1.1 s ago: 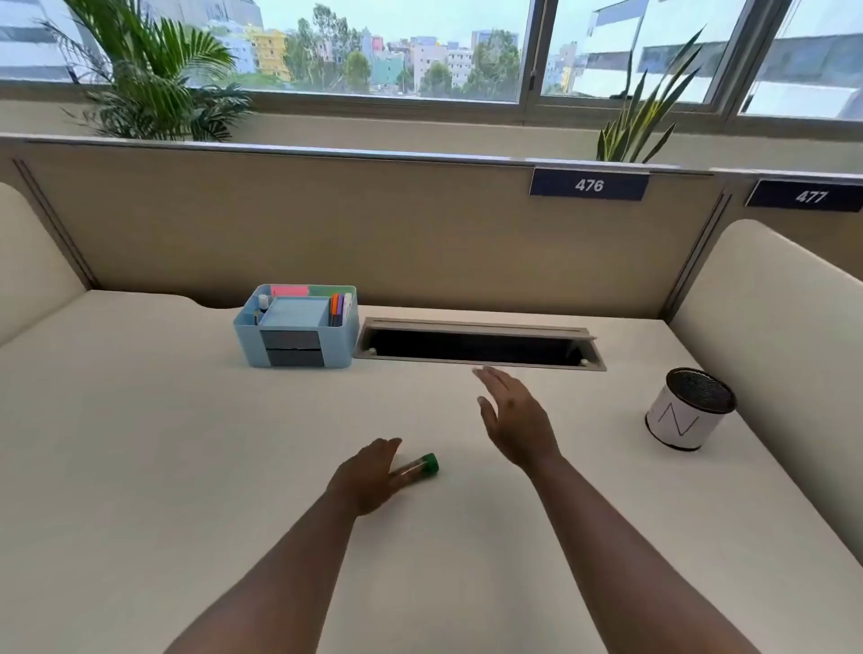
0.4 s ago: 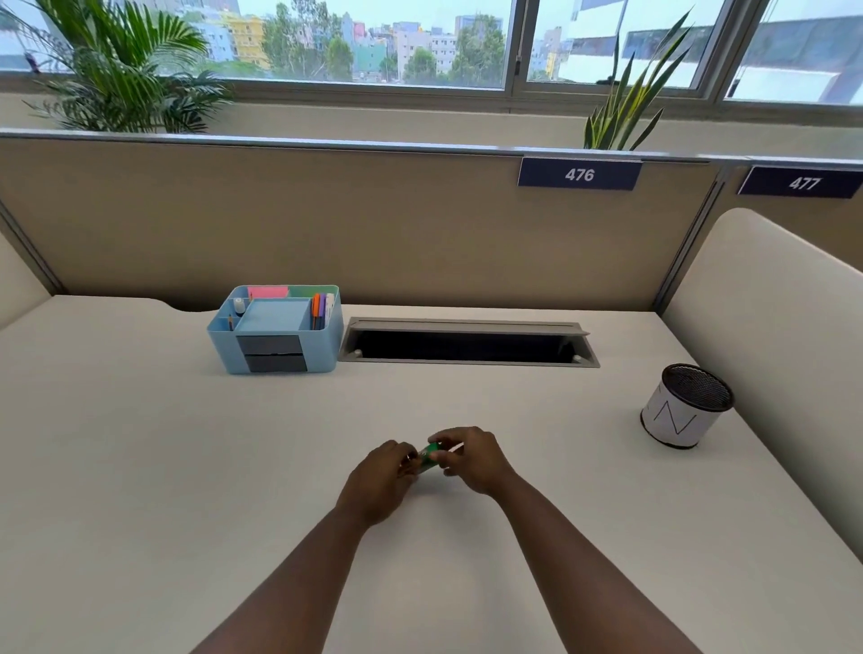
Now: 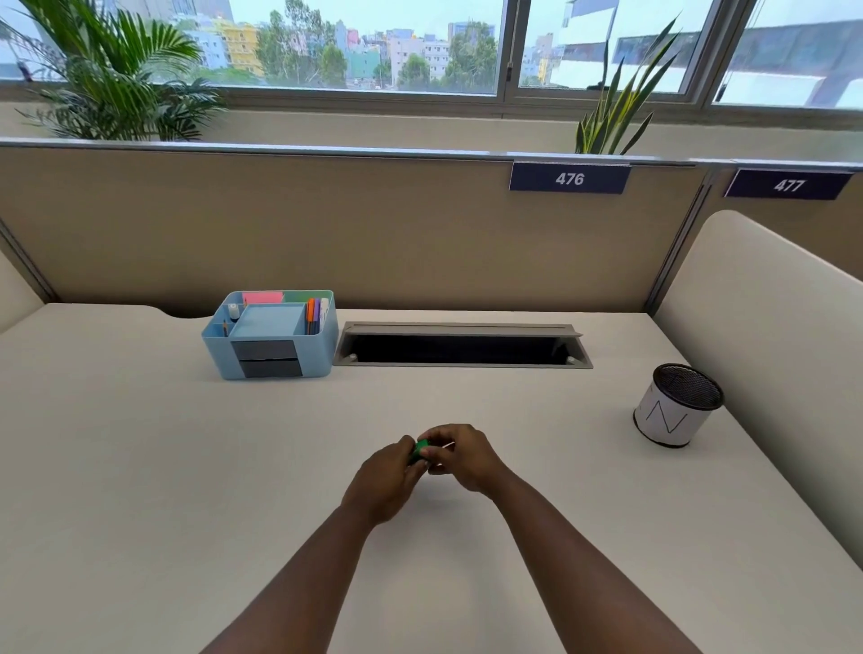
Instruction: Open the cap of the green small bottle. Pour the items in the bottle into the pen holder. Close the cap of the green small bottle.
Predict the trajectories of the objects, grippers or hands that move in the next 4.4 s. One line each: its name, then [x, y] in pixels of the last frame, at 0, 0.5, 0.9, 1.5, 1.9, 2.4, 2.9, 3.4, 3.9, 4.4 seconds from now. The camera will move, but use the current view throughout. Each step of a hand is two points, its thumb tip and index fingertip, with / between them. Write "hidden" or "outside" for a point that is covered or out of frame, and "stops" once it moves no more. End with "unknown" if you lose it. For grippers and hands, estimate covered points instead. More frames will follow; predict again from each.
small clear bottle: [411, 458] [419, 455] [409, 444] [423, 435] [519, 413] [649, 397] [717, 395] [705, 396] [711, 396] [655, 357]
green bottle cap: [421, 446] [432, 444] [464, 460] [475, 479] [475, 479] [475, 479] [475, 479] [475, 479] [475, 479] hidden
left hand: [423, 456]/[414, 462] [437, 461]/[416, 467] [417, 454]/[415, 437] [434, 437]/[423, 421] [532, 421]/[518, 396] [637, 422]/[615, 387] [650, 434]/[670, 384] [650, 429]/[678, 386] [646, 434]/[678, 389] [642, 376]/[625, 364]
right hand: [423, 451]/[418, 444] [432, 451]/[427, 441] [463, 471]/[457, 454] [486, 495]/[485, 464] [535, 443]/[526, 431] [660, 418]/[652, 407] [724, 404]/[732, 399] [724, 404]/[734, 385] [728, 403]/[736, 381] [669, 379]/[675, 373]

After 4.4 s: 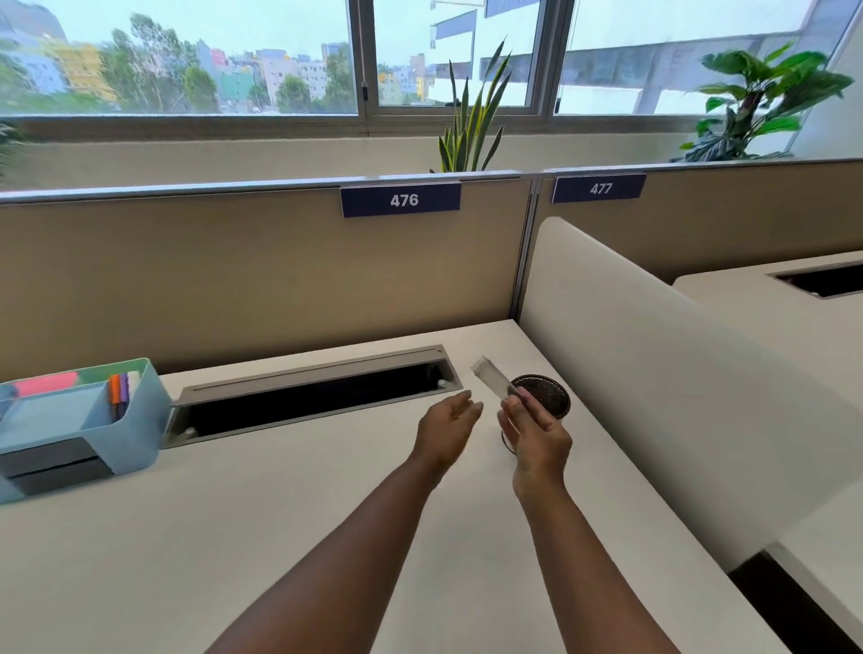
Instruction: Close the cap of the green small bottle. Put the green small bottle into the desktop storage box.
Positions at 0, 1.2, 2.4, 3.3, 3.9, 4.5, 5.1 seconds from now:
small clear bottle: [495, 379] [225, 459] [215, 468] [238, 463] [203, 497] [48, 442] outside
green bottle cap: hidden [306, 476] [251, 424] [274, 431] [241, 458] [99, 423] outside
left hand: [481, 404]/[470, 391] [230, 461]/[237, 457] [222, 445]/[240, 474] [242, 446]/[251, 478] [116, 505]/[96, 472] outside outside
right hand: [509, 401]/[516, 391] [287, 488]/[293, 472] [255, 446]/[239, 423] [272, 457]/[281, 429] [229, 481]/[231, 455] [70, 442]/[90, 415] outside

